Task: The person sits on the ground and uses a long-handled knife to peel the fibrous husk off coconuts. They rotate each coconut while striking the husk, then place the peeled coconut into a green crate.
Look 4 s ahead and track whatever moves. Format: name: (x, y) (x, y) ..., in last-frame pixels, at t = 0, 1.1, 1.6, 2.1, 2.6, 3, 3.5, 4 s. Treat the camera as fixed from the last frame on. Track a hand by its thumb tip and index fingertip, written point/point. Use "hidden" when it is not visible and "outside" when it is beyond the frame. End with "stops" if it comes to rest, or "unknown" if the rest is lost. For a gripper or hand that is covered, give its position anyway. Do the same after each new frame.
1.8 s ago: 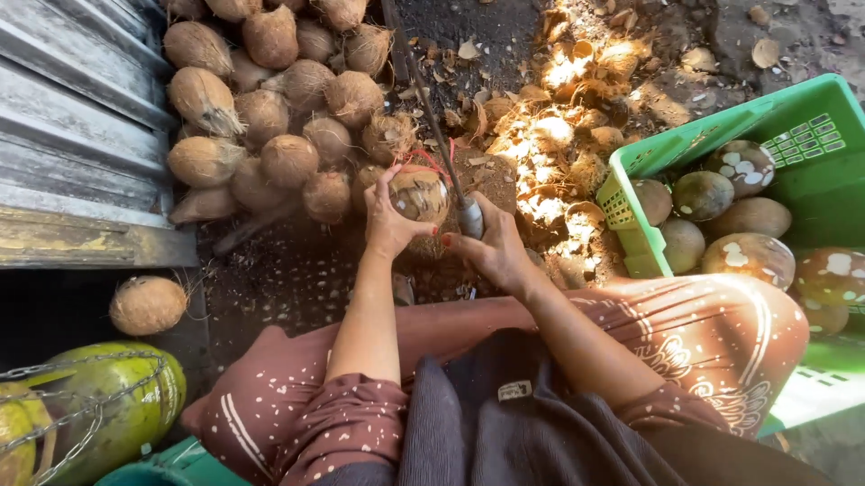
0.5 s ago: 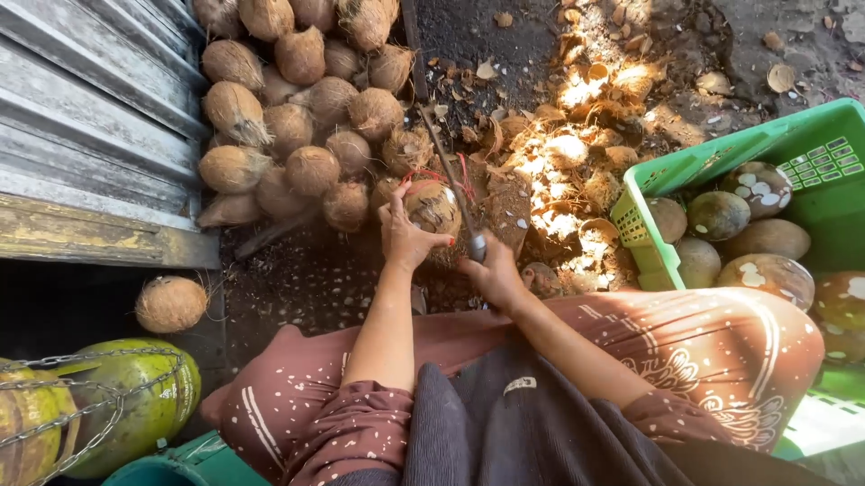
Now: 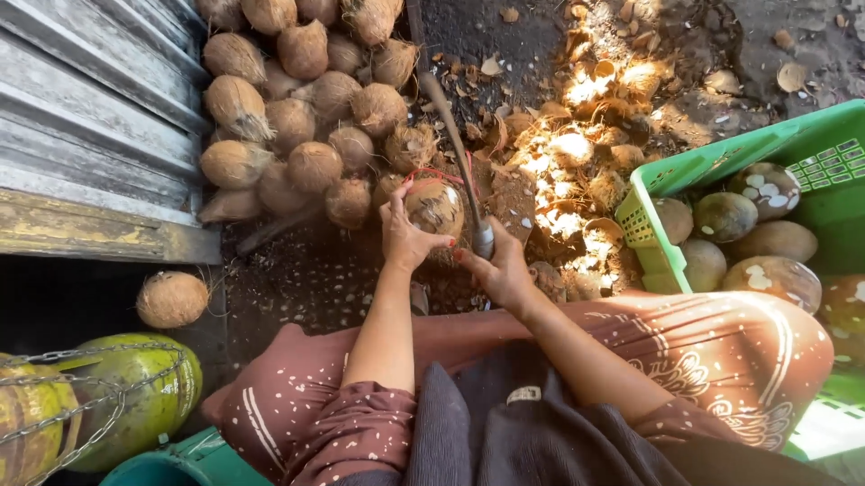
long curved knife: (466, 182) (460, 189) (463, 196) (489, 222) (476, 221) (481, 220) (480, 218) (464, 218)
left hand: (454, 240)/(411, 183) (442, 239)/(403, 180) (441, 241)/(405, 180) (452, 222)/(396, 195) (441, 239)/(420, 182) (466, 218)/(414, 169) (463, 238)/(426, 182) (469, 227)/(420, 183)
right hand: (456, 253)/(467, 245) (460, 250)/(465, 235) (460, 257)/(466, 248) (475, 271)/(488, 258) (480, 276)/(489, 266) (483, 274)/(488, 264) (475, 268)/(481, 255) (471, 273)/(476, 261)

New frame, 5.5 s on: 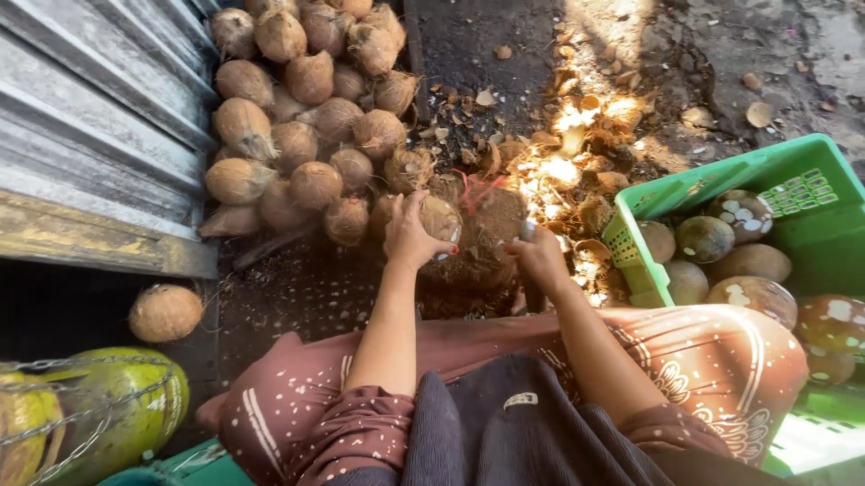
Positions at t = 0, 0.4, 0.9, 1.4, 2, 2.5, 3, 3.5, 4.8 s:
partly shelled brown coconut: (435, 223) (434, 223) (436, 222) (430, 224) (445, 224) (453, 232) (447, 229) (447, 229) (440, 225)
long curved knife: (526, 220) (468, 235) (481, 232) (479, 235) (463, 210) (447, 202) (496, 236) (470, 230) (516, 234)
left hand: (454, 253)/(429, 195) (452, 250)/(435, 196) (453, 248)/(427, 198) (448, 251)/(416, 197) (467, 245)/(429, 194) (469, 259)/(438, 203) (471, 255)/(437, 202) (463, 255)/(440, 209) (462, 249)/(424, 197)
right hand: (496, 255)/(508, 251) (467, 279)/(468, 270) (480, 293)/(482, 283) (472, 281)/(476, 278) (471, 261)/(483, 252) (464, 278)/(471, 263) (487, 286)/(496, 284) (472, 287)/(479, 277) (489, 275)/(505, 263)

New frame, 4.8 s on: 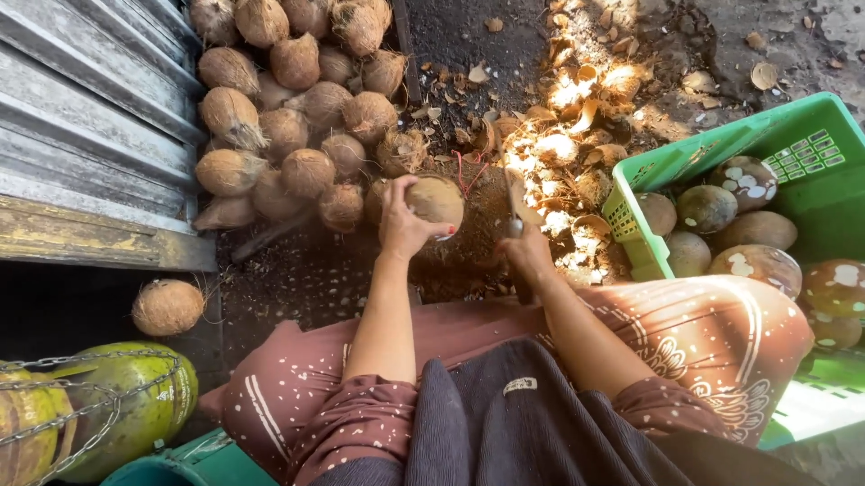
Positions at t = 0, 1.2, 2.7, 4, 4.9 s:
long curved knife: (512, 213) (425, 204) (476, 213) (490, 221) (479, 167)
left hand: (457, 230)/(417, 179) (451, 225)/(429, 176) (447, 250)/(436, 185) (458, 239)/(425, 185) (466, 239)/(439, 182)
right hand: (486, 256)/(502, 243) (465, 274)/(470, 251) (471, 259)/(475, 260) (482, 270)/(489, 267) (478, 244)/(486, 229)

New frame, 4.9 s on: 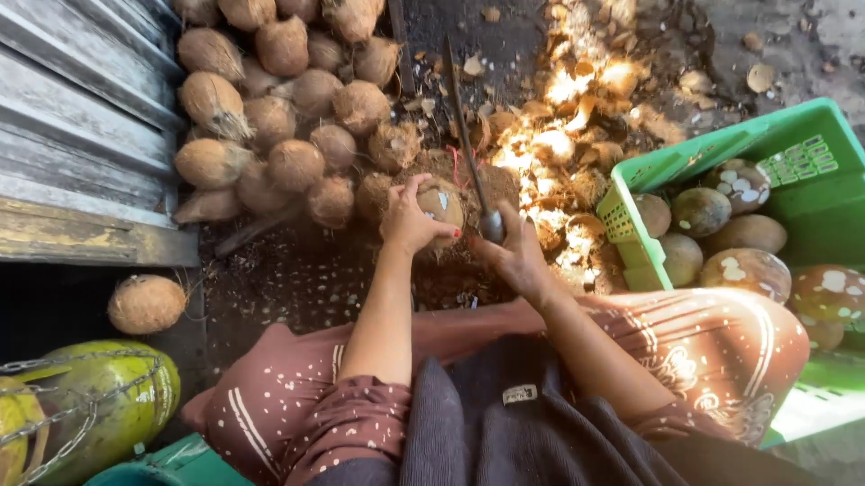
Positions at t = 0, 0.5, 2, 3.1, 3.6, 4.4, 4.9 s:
partly shelled brown coconut: (437, 211) (434, 209) (437, 211) (427, 216) (425, 226) stops
long curved knife: (472, 165) (480, 142) (467, 213) (469, 220) (438, 209) (494, 212) (473, 221)
left hand: (458, 238)/(431, 179) (454, 235)/(426, 181) (455, 243)/(432, 181) (442, 218)/(391, 192) (451, 256)/(414, 208) (439, 261)/(419, 196) (445, 261)/(421, 198)
right hand: (471, 244)/(479, 228) (465, 240)/(470, 228) (461, 267)/(466, 264) (466, 266)/(470, 258) (454, 264)/(463, 246) (484, 265)/(489, 264) (473, 270)/(481, 271)

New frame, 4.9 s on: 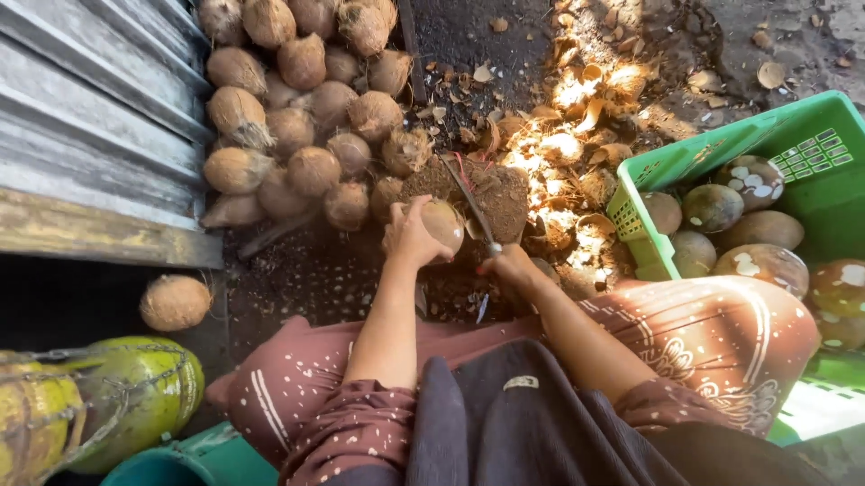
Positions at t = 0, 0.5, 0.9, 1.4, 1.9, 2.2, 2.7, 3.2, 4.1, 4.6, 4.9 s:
partly shelled brown coconut: (437, 227) (442, 218) (435, 211) (437, 207) (442, 206) (441, 213) (439, 214) (441, 208) (430, 204) (444, 206) (451, 205)
long curved knife: (481, 223) (487, 218) (459, 194) (479, 225) (479, 221) (482, 193) (475, 219) (479, 210) (529, 212) (450, 171) (478, 207)
left hand: (454, 262)/(431, 201) (449, 251)/(437, 191) (460, 236)/(417, 174) (453, 238)/(421, 176) (462, 231)/(424, 183) (467, 234)/(425, 177) (460, 237)/(432, 180) (461, 232)/(428, 180) (449, 222)/(403, 175) (464, 238)/(439, 179) (465, 233)/(453, 178)
right hand: (481, 270)/(490, 271) (481, 263)/(490, 268) (461, 259)/(473, 248) (471, 262)/(485, 259) (467, 257)/(473, 250) (477, 254)/(483, 244) (468, 270)/(474, 263) (478, 263)/(493, 260) (516, 239)/(511, 240) (452, 251)/(469, 231) (478, 263)/(482, 253)

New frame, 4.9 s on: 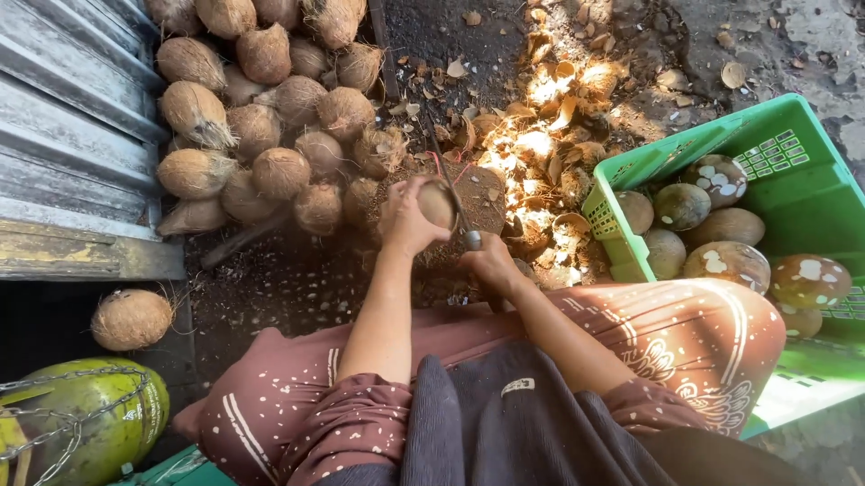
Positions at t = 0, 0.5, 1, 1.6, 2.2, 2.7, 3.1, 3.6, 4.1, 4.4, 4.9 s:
partly shelled brown coconut: (431, 207) (426, 208) (431, 212) (423, 208) (419, 210) (416, 213) (418, 212) (428, 214) (421, 213) (415, 215) (415, 218)
long curved knife: (458, 208) (473, 219) (451, 194) (449, 195) (456, 198) (449, 216) (454, 225) (470, 183) (464, 179) (469, 204) (473, 196)
left hand: (446, 236)/(432, 178) (440, 237)/(419, 183) (454, 240)/(418, 187) (446, 237)/(417, 178) (434, 236)/(411, 184) (436, 239)/(412, 187) (439, 240)/(410, 186) (451, 240)/(416, 190) (447, 220)/(397, 188) (439, 220)/(392, 189) (436, 229)/(401, 185)
right hand: (460, 265)/(464, 254) (466, 266)/(474, 265) (455, 251)/(459, 243) (446, 263)/(456, 248) (448, 253)/(453, 247) (446, 270)/(450, 267) (447, 273)/(453, 274) (454, 241)/(466, 239) (448, 244)/(461, 237) (456, 259)/(461, 261) (462, 254)/(469, 251)

